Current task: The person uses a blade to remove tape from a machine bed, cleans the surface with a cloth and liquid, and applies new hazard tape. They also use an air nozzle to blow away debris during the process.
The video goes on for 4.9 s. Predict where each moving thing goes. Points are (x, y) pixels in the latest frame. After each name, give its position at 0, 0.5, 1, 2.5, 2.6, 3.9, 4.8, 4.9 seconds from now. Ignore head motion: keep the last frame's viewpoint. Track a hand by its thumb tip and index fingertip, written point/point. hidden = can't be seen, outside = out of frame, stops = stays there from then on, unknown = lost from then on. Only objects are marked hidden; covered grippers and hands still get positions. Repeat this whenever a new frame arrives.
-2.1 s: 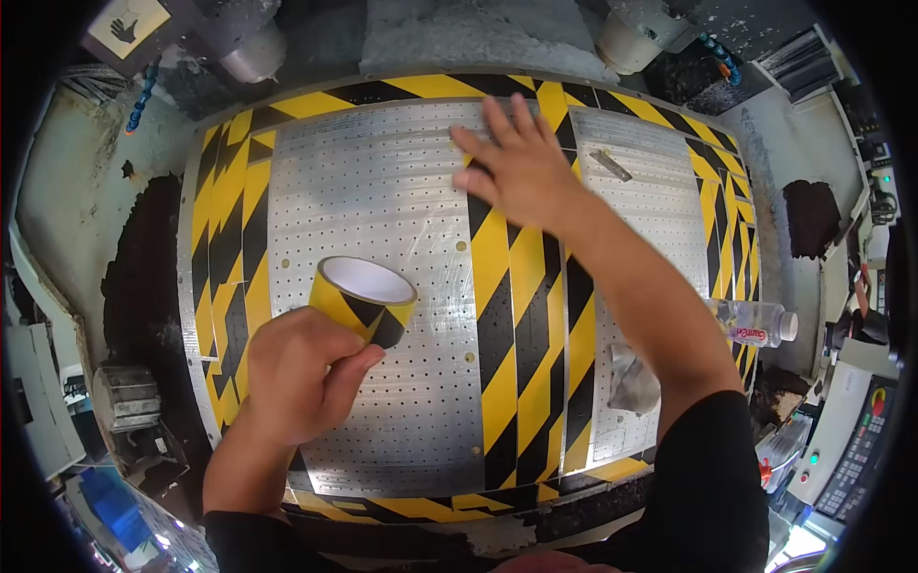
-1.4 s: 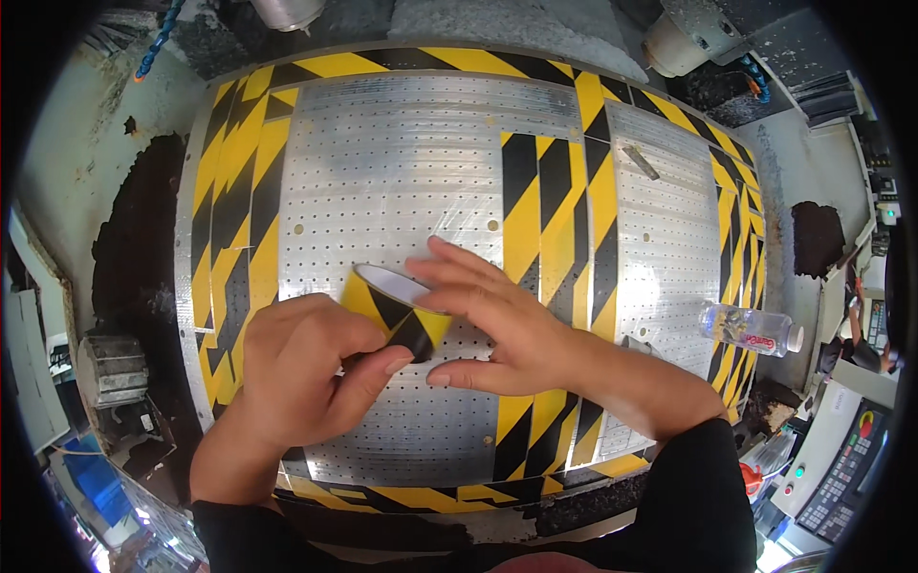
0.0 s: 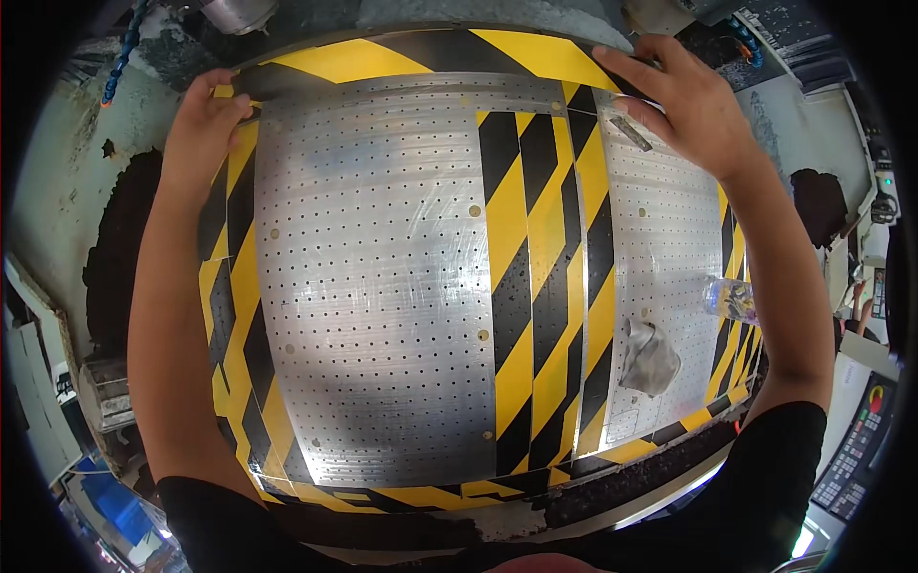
yellow and black hazard tape roll: (631, 74) (601, 72) (590, 66) (573, 64) (574, 64) (567, 64) (570, 53) (572, 51)
left hand: (244, 95)/(236, 79) (263, 96)/(256, 101) (266, 101)/(261, 104) (265, 108)/(252, 114) (265, 108)/(251, 114) (474, 119)/(456, 68) (410, 108)/(361, 55) (444, 107)/(396, 49)
right hand: (632, 92)/(601, 50) (623, 92)/(572, 67) (619, 85)/(569, 65) (589, 94)/(566, 79) (588, 94)/(566, 78) (581, 98)/(565, 84) (595, 81)/(565, 64) (590, 80)/(578, 70)

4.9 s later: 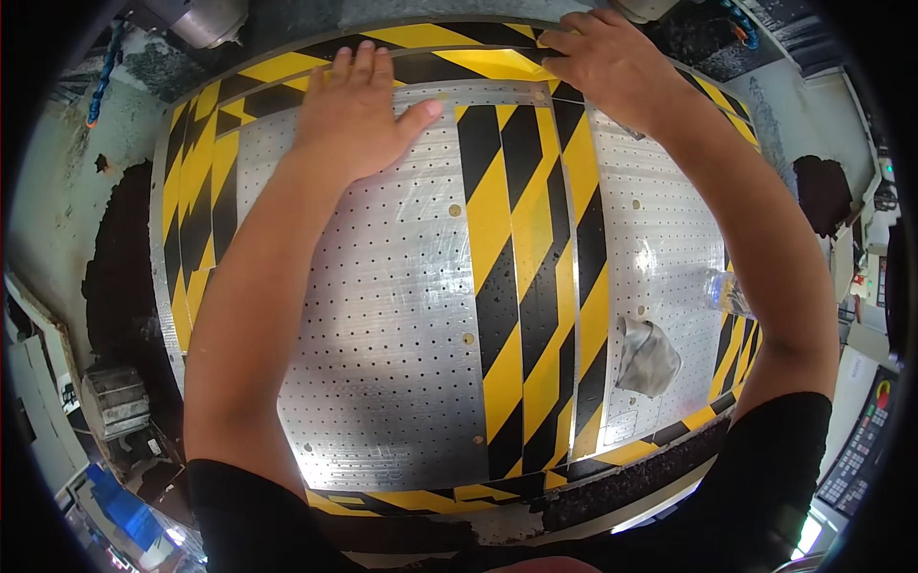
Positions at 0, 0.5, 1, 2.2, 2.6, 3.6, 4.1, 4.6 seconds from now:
yellow and black hazard tape roll: (558, 39) (554, 39) (560, 35) (593, 48) stops
flat metal blade: hidden hidden hidden (621, 120) (618, 117) (550, 71) (551, 59) (556, 65)
left hand: (428, 103)/(376, 47) (513, 100)/(450, 38) (592, 115)/(533, 38) (593, 112)/(524, 35) (588, 139)/(533, 54) (364, 136)/(326, 81) (367, 134)/(332, 82) unknown
right hand: (579, 68)/(566, 58) (580, 70)/(562, 57) (576, 87)/(548, 44) (644, 141)/(650, 139) (641, 136)/(644, 131) (562, 99)/(565, 73) (559, 86)/(563, 60) (563, 82)/(565, 57)

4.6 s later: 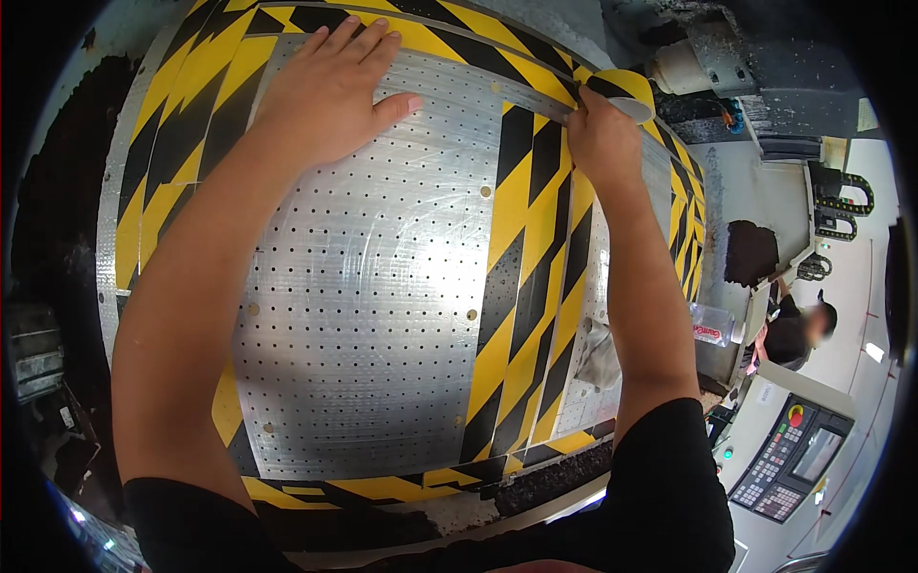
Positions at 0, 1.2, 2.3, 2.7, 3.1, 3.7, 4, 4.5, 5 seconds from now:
yellow and black hazard tape roll: (622, 96) (631, 90) (658, 239) stops
flat metal blade: (577, 95) (575, 209) (559, 189) (511, 111) (505, 112) (562, 135) (572, 141) (548, 102) (544, 103)
right hand: (579, 110)/(585, 90) (651, 97)/(653, 84) (578, 212)/(577, 208) (533, 126)/(520, 110) (531, 126)/(509, 109) (586, 149)/(565, 127) (598, 154)/(581, 136) (566, 115)/(560, 111) (565, 116)/(562, 115)

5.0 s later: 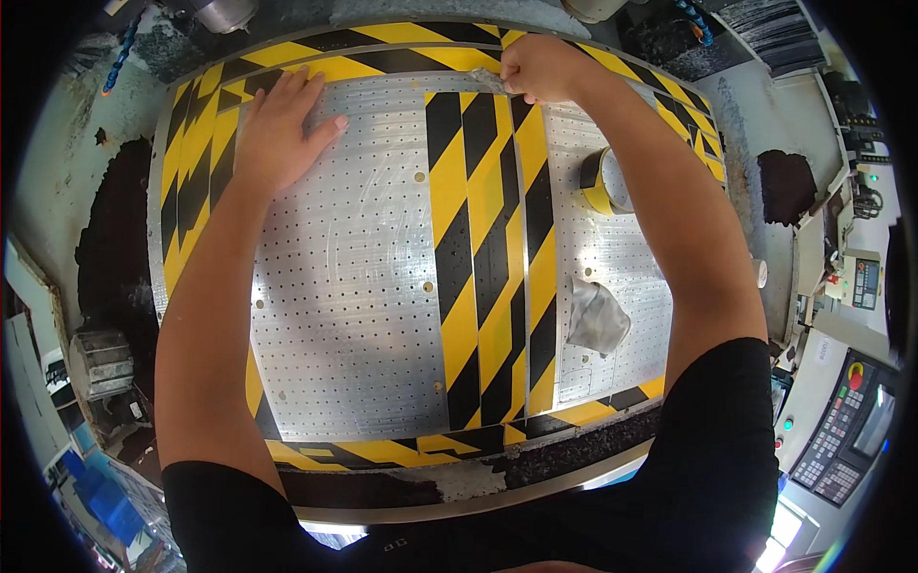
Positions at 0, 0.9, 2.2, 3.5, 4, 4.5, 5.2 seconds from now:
flat metal blade: (488, 79) (493, 80) (452, 74) (474, 98) (493, 249) (349, 300) (349, 300)
orange air nozzle gun: hidden hidden hidden hidden (721, 426) (721, 426) (728, 394)
small scrap of hazard tape: hidden (464, 88) (425, 105) (425, 105) (371, 125) (107, 301) hidden
left hand: (336, 118)/(316, 72) (340, 115)/(322, 69) (339, 116)/(318, 72) (372, 107)/(381, 80) (349, 126)/(353, 118) (99, 307)/(80, 273) (159, 357)/(153, 344)
right hand: (510, 84)/(511, 84) (499, 93)/(511, 99) (474, 80)/(485, 80) (475, 130)/(497, 144) (495, 271)/(509, 268) (517, 379)/(517, 353) (706, 393)/(707, 396)

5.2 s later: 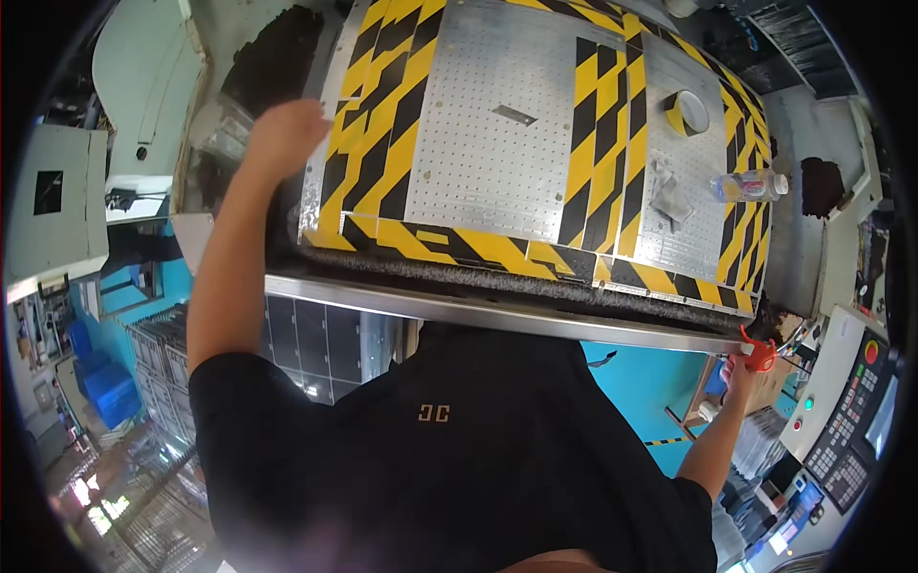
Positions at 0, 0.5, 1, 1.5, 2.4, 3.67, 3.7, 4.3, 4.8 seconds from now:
yellow and black hazard tape roll: (686, 113) (686, 113) (665, 99) (603, 195) (572, 208) (491, 310) (494, 311) (496, 319) (502, 318)
orange air nozzle gun: (757, 352) (768, 348) (768, 348) (768, 348) (768, 348) (618, 76) (604, 68) (600, 74) (650, 95)
left hand: (320, 122)/(316, 114) (360, 211)/(365, 184) (461, 207)/(464, 191) (547, 190)/(560, 173) (529, 190)/(520, 183) (470, 255)/(477, 245) (475, 258)/(482, 247) (485, 268)/(503, 250) (491, 267)/(506, 256)
right hand: (738, 351)/(739, 355) (714, 189)/(716, 183) (678, 112)/(679, 95) (620, 198)/(624, 167) (595, 229)/(613, 198) (609, 97)/(624, 109) (596, 92)/(611, 103) (597, 100)/(612, 106) (640, 114)/(653, 128)

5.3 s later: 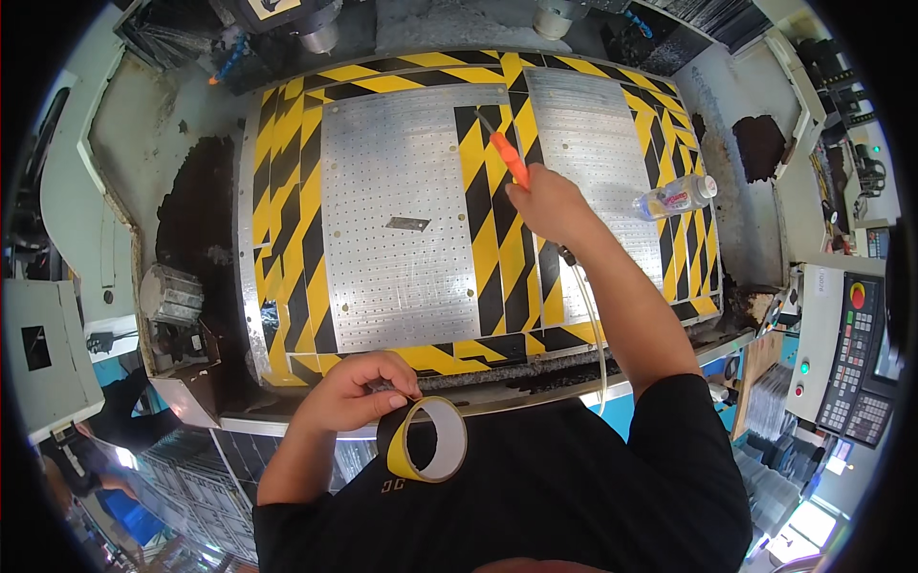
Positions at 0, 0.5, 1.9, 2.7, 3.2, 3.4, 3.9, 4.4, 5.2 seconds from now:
yellow and black hazard tape roll: (423, 438) (424, 441) (457, 327) (642, 127) (542, 78) (539, 80) (533, 80) stops
orange air nozzle gun: (511, 158) (462, 159) (704, 361) (704, 361) (704, 361) (704, 361) (704, 361) (704, 361) hidden
left hand: (402, 401)/(407, 393) (405, 402)/(423, 381) (416, 288)/(409, 286) (265, 122)/(268, 128) (317, 109)/(311, 94) (319, 117)/(316, 110) (325, 120)/(319, 118) (329, 122)/(320, 121) (390, 133)/(382, 115)
right hand: (517, 188)/(533, 188) (475, 186)/(491, 180) (483, 382)/(484, 335) (626, 152)/(614, 103) (555, 98)/(529, 80) (552, 93)/(522, 86) (561, 90)/(523, 91) (558, 93)/(521, 92) (553, 96)/(516, 93)

